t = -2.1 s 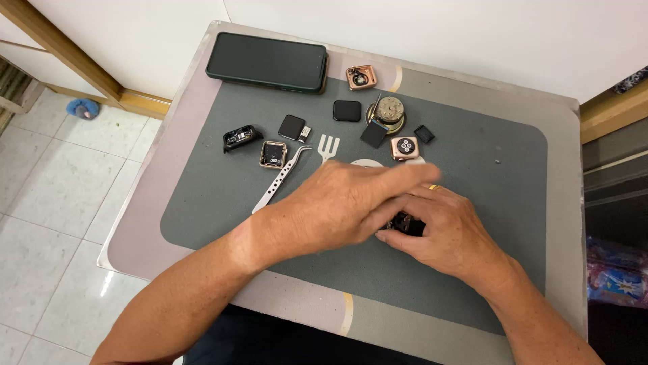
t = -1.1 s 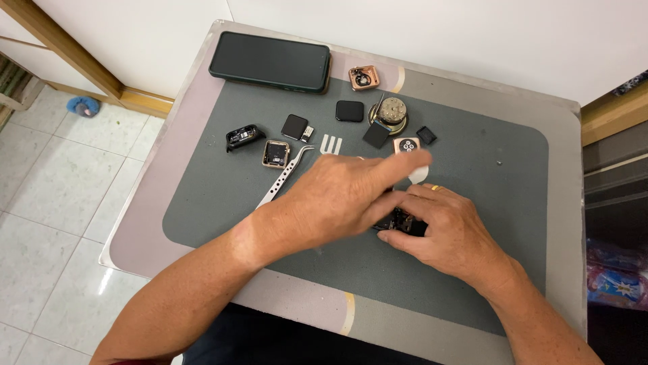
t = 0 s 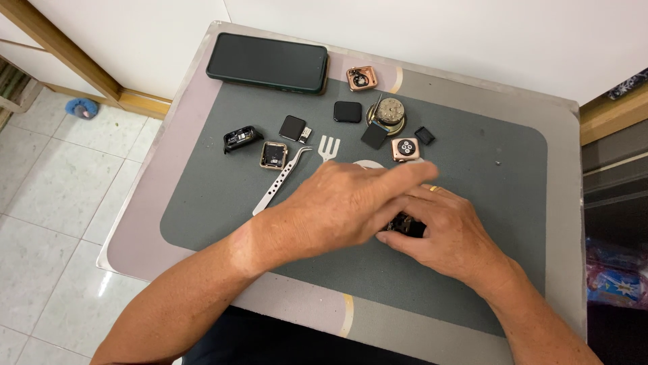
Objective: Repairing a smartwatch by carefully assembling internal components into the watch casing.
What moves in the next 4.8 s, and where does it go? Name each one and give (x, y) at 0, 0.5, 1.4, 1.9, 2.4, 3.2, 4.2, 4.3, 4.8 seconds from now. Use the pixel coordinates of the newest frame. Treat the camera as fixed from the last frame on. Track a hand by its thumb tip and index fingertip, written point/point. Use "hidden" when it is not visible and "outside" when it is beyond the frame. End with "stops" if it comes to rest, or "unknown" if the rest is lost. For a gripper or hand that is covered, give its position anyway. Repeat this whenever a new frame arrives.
open black smartwatch casing: (405, 224) (407, 225) (390, 216) (390, 218) (400, 217) stops
left hand: (402, 197)/(427, 177) (403, 201)/(430, 176) (391, 195)/(418, 166) (386, 200)/(426, 174) (384, 189)/(422, 169) (386, 193)/(427, 172) (389, 184)/(418, 165) (399, 191)/(422, 167) (399, 193)/(424, 163)

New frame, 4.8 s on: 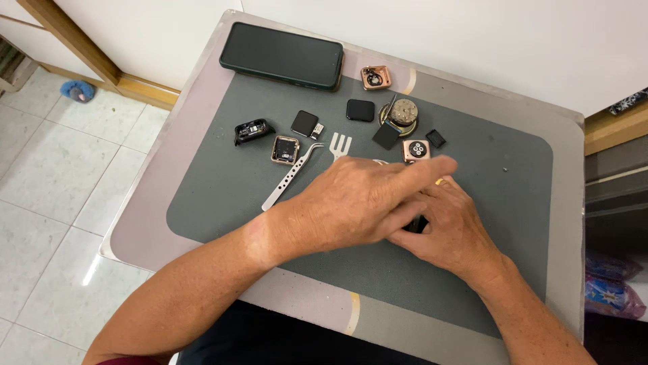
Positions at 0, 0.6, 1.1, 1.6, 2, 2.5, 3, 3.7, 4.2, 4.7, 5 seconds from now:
left hand: (418, 195)/(446, 167) (411, 198)/(452, 176) (412, 193)/(442, 169) (400, 194)/(448, 165) (394, 197)/(448, 172) (397, 194)/(445, 173) (404, 195)/(447, 175) (398, 197)/(450, 165) (399, 196)/(455, 169) (399, 198)/(452, 178) (401, 189)/(442, 169)

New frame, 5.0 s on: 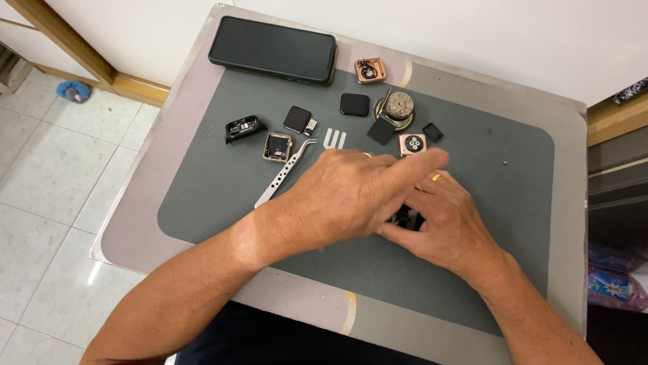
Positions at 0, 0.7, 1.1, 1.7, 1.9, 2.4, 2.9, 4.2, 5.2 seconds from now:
left hand: (395, 184)/(436, 163) (404, 181)/(440, 165) (400, 184)/(445, 175) (402, 180)/(435, 166) (403, 192)/(450, 181) (405, 187)/(441, 167) (404, 193)/(413, 191) (396, 193)/(443, 181) (405, 193)/(438, 171)

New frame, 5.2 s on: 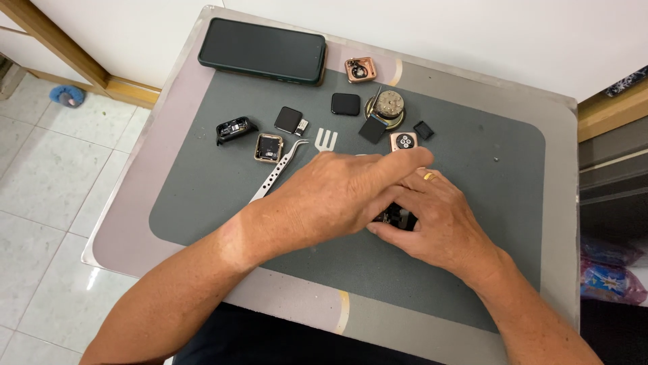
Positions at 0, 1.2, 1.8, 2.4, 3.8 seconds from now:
left hand: (395, 190)/(427, 167) (396, 185)/(425, 163) (392, 196)/(436, 180) (389, 192)/(429, 169) (382, 182)/(420, 167)

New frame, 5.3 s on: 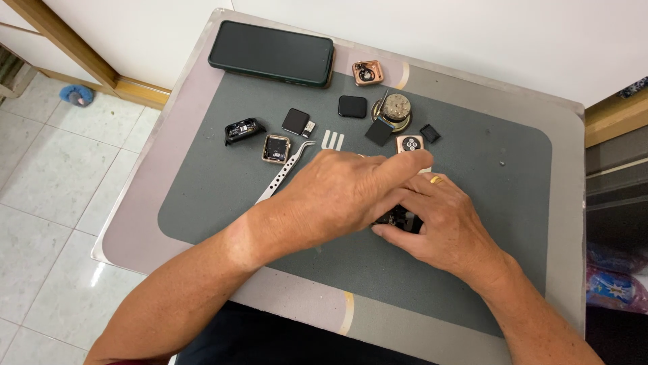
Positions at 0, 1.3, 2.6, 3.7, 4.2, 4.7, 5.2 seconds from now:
left hand: (399, 186)/(424, 167) (390, 176)/(423, 163) (394, 190)/(431, 163) (402, 182)/(430, 158) (388, 191)/(434, 166) (388, 191)/(432, 169) (397, 186)/(429, 165)

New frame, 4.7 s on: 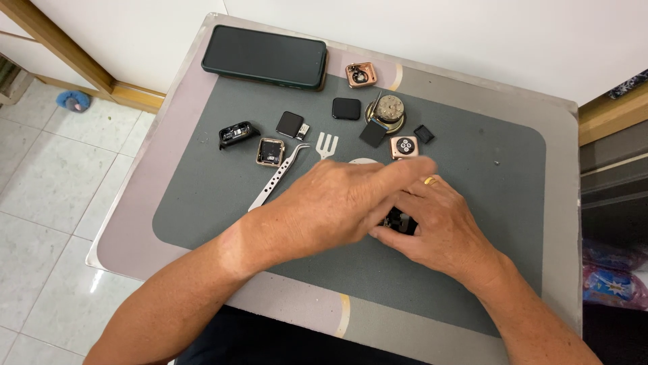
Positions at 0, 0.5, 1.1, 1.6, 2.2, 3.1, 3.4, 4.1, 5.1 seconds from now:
left hand: (382, 193)/(424, 170) (390, 188)/(422, 167) (388, 200)/(431, 182) (391, 193)/(424, 170) (387, 197)/(430, 179) (389, 199)/(430, 179) (381, 200)/(431, 183) (387, 193)/(418, 168) (385, 200)/(433, 178)

